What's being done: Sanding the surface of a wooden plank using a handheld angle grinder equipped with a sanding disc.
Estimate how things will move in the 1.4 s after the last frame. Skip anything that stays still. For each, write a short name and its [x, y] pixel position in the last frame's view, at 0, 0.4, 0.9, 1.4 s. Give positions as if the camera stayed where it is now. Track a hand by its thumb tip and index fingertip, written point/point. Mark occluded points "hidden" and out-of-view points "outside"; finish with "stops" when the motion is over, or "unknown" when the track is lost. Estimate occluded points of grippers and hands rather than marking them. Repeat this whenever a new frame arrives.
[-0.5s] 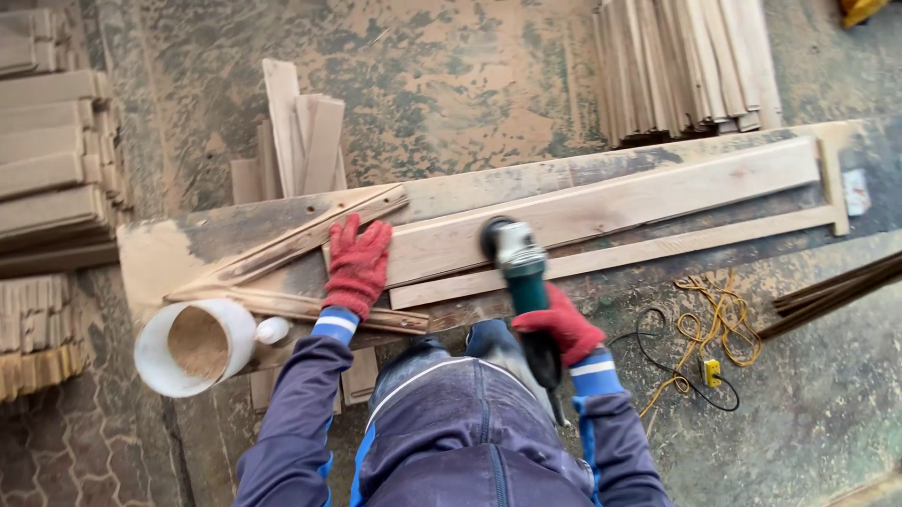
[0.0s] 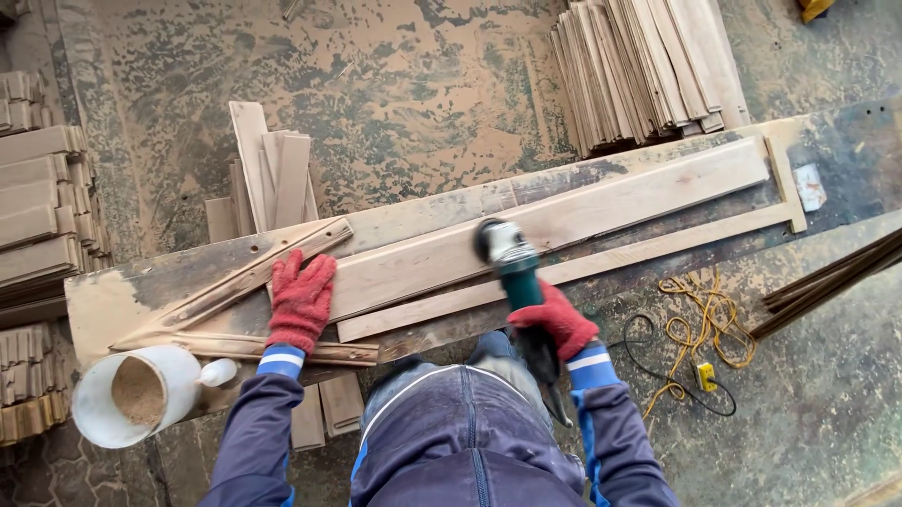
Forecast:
teal angle grinder with sanding disc: [520, 284] [667, 254] [707, 307] [726, 283]
left hand: [331, 284]/[336, 261] [363, 275]/[363, 259] [721, 317]/[705, 319] [753, 302]/[752, 275]
right hand: [506, 323]/[510, 291] [652, 285]/[648, 268] [699, 349]/[683, 315] [740, 328]/[700, 304]

